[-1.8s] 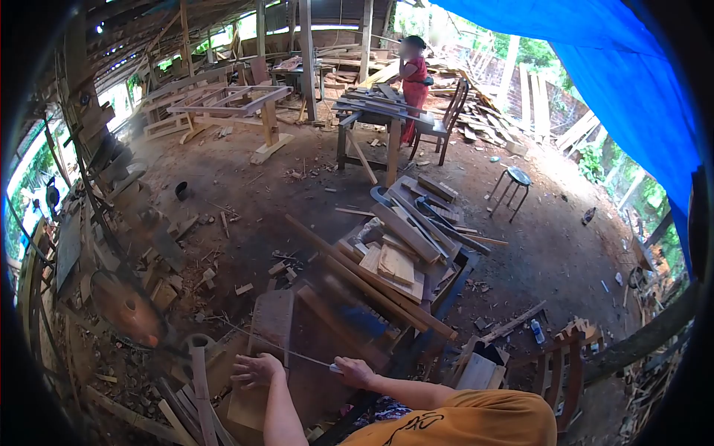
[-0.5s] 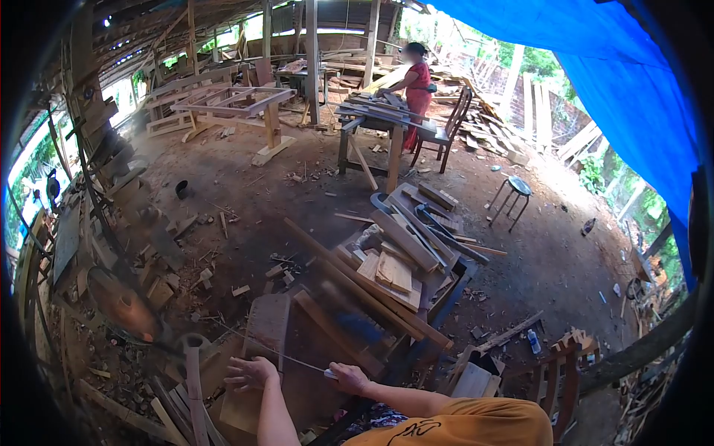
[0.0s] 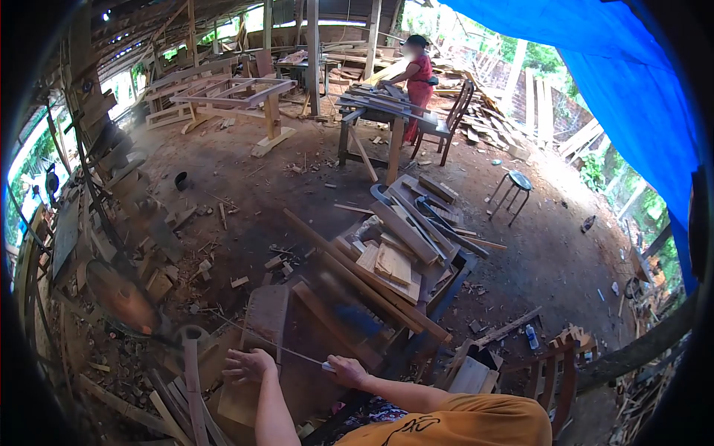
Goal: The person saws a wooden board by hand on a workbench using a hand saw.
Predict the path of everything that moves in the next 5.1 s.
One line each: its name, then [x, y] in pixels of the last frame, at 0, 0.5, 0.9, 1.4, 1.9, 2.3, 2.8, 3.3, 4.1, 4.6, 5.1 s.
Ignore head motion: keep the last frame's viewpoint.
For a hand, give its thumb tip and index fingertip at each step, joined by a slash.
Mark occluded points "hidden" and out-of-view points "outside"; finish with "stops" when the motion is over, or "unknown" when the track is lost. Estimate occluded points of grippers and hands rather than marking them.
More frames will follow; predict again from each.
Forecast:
hand saw with black handle: [279, 347] [278, 347] [280, 347] [288, 350] [282, 346] [278, 342] [283, 343] [288, 348] [294, 343] stops
left hand: [250, 354]/[229, 353] [252, 355]/[228, 352] [250, 354]/[228, 351] [251, 353]/[227, 352] [247, 352]/[227, 352] [250, 352]/[228, 351] [265, 354]/[240, 343] [258, 352]/[236, 341] [294, 382]/[280, 370] outside outside
right hand: [326, 371]/[329, 362] [325, 370]/[331, 363] [326, 371]/[332, 365] [325, 368]/[332, 364] [327, 367]/[334, 361] [329, 363]/[334, 356] [329, 365]/[335, 359] [327, 368]/[333, 362] [333, 374]/[337, 370] [351, 371]/[351, 361] [449, 431]/[447, 429]

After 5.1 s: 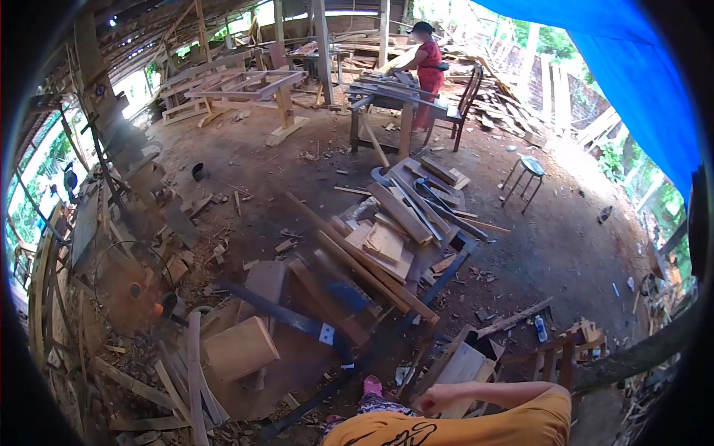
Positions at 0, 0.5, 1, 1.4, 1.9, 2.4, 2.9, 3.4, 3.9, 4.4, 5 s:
hand saw with black handle: [288, 317] [288, 317] [288, 317] [288, 317] [288, 317] [288, 317] [288, 317] [283, 313] [278, 312] [272, 317] [276, 331]
left hand: [305, 430]/[302, 422] outside/[299, 439] outside outside outside outside outside/[278, 439] [283, 355]/[253, 329] [260, 328]/[234, 322] [238, 321]/[227, 318] [235, 324]/[225, 322]

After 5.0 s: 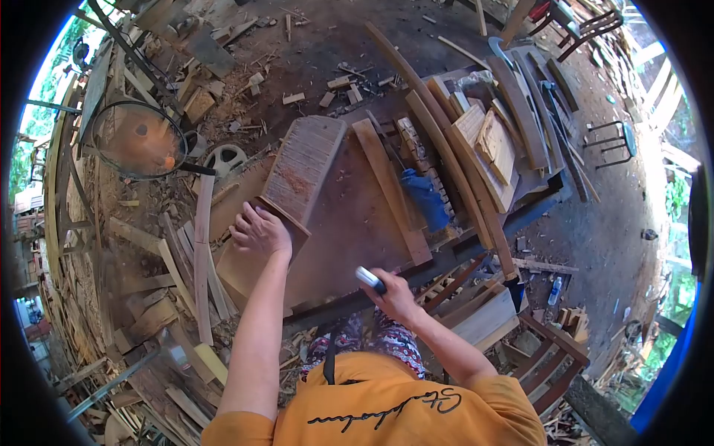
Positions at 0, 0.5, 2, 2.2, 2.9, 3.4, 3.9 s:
hand saw with black handle: [318, 242] [305, 228] [288, 213] [320, 236] [286, 211] [302, 224] [310, 230]
right hand: [361, 286]/[365, 275] [349, 270]/[354, 263] [329, 252]/[337, 248] [354, 275]/[361, 270] [333, 256]/[337, 248] [347, 267]/[350, 259] [355, 273]/[357, 263]

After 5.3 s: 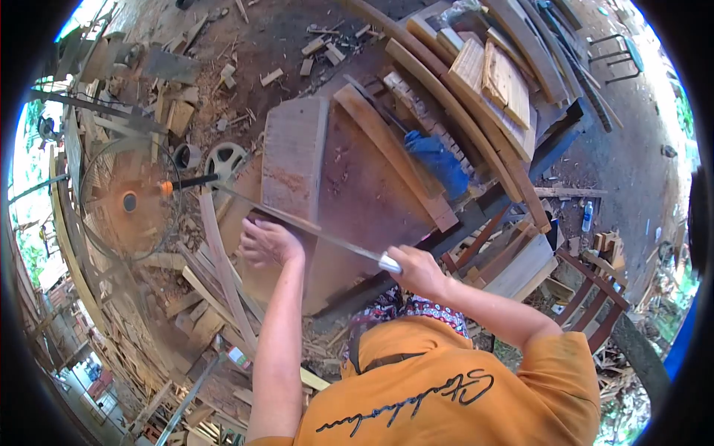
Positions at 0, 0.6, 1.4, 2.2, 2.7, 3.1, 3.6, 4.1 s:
hand saw with black handle: [320, 232] [313, 208] [333, 188] [352, 173] [352, 171] [345, 166] [345, 171] [341, 182]
right hand: [388, 263]/[384, 257] [383, 245]/[389, 237] [394, 246]/[399, 240] [398, 237]/[405, 231] [397, 232]/[407, 220] [394, 231]/[403, 218] [392, 235]/[404, 226] [384, 248]/[394, 241]

